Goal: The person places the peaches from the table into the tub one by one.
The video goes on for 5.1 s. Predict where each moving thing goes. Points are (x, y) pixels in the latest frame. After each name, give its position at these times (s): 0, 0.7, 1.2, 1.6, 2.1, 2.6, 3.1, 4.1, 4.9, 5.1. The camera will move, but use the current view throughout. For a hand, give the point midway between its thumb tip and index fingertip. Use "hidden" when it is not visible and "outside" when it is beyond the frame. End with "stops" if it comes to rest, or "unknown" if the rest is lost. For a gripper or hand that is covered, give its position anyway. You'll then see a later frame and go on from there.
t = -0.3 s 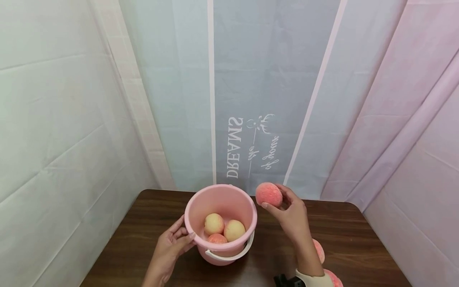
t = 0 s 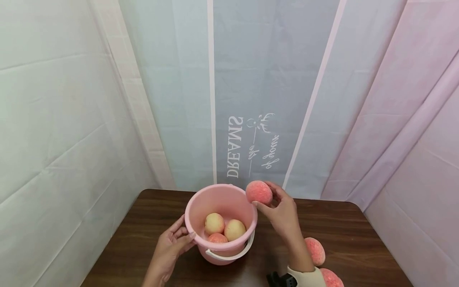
pink and yellow peach: (259, 193) (243, 201) (243, 202) (222, 228) stops
right hand: (263, 194) (246, 203) (246, 206) (247, 206) (256, 208) (264, 209) (274, 211) (302, 222) (311, 235) (311, 237)

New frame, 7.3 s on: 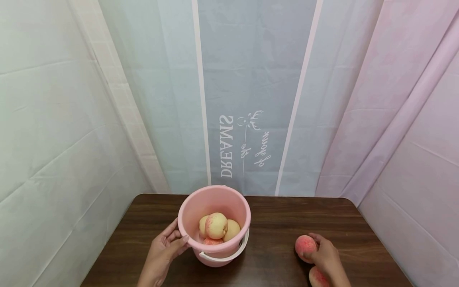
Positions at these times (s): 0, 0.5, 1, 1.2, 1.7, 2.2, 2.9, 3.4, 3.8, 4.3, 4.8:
pink and yellow peach: (306, 248) (307, 247) (310, 235) (312, 231) (310, 221) (307, 211) (298, 199) (291, 192) (279, 185) (264, 182) (248, 187)
right hand: (311, 247) (311, 247) (316, 236) (318, 231) (316, 221) (313, 212) (304, 198) (296, 191) (282, 185) (267, 182) (251, 187)

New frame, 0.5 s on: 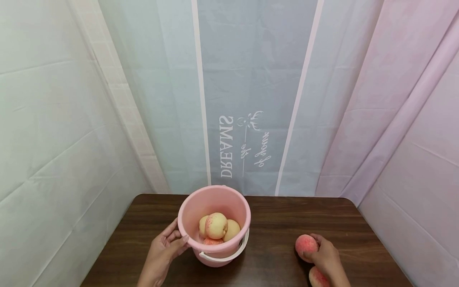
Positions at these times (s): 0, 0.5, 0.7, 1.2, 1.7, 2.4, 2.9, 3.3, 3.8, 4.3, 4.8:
pink and yellow peach: (307, 247) (310, 236) (311, 231) (310, 221) (307, 211) (298, 200) (291, 192) (279, 186) (264, 183) (248, 187) (239, 192)
right hand: (311, 247) (316, 236) (318, 231) (316, 221) (313, 212) (303, 198) (296, 192) (282, 186) (267, 183) (251, 187) (242, 191)

